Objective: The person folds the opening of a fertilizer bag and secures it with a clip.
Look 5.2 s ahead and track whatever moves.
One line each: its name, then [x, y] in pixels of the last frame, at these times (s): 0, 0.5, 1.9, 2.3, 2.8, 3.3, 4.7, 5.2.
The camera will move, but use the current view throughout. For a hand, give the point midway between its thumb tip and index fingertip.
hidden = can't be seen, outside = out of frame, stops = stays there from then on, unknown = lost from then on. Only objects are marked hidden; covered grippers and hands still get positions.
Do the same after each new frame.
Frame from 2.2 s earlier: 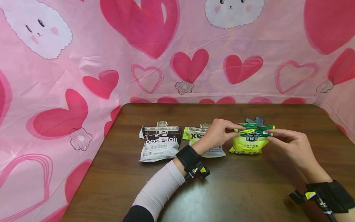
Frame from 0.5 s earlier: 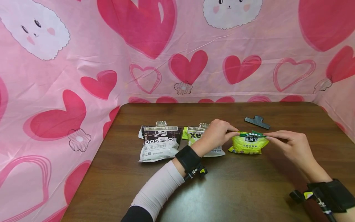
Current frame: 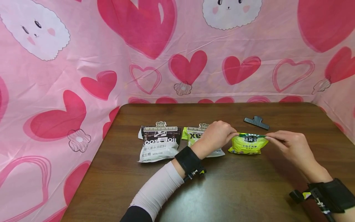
left hand: [237, 136] [237, 136] [247, 139] [247, 138] [247, 139] [241, 138] [233, 137] [234, 137]
right hand: [267, 139] [266, 140] [250, 140] [250, 139] [251, 140] [256, 141] [263, 141] [263, 139]

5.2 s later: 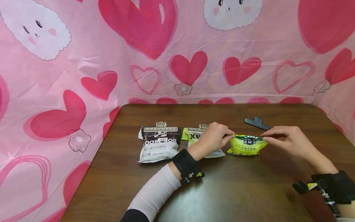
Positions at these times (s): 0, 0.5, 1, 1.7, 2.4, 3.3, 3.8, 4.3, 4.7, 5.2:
dark grey bag clip: [257, 123] [257, 123] [257, 123] [255, 122] [257, 124] [261, 122] [262, 126] [260, 130] [258, 131] [256, 131]
right hand: [263, 139] [263, 122] [257, 118] [256, 120] [258, 122] [263, 119] [263, 125] [262, 130] [260, 132] [257, 131]

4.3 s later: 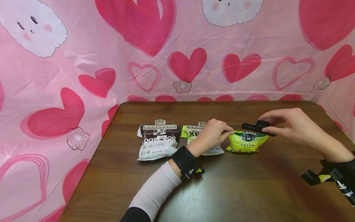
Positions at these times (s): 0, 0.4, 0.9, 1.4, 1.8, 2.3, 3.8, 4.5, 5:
yellow-green fertilizer bag: [246, 142] [247, 142] [247, 142] [247, 142] [247, 142] [247, 142] [245, 142] [248, 144] [254, 145]
dark grey bag clip: [260, 128] [257, 130] [256, 130] [253, 131] [252, 132] [250, 133] [249, 134] [253, 135] [256, 132]
right hand: [261, 128] [259, 130] [257, 129] [254, 130] [252, 131] [250, 132] [253, 134] [262, 139] [266, 134]

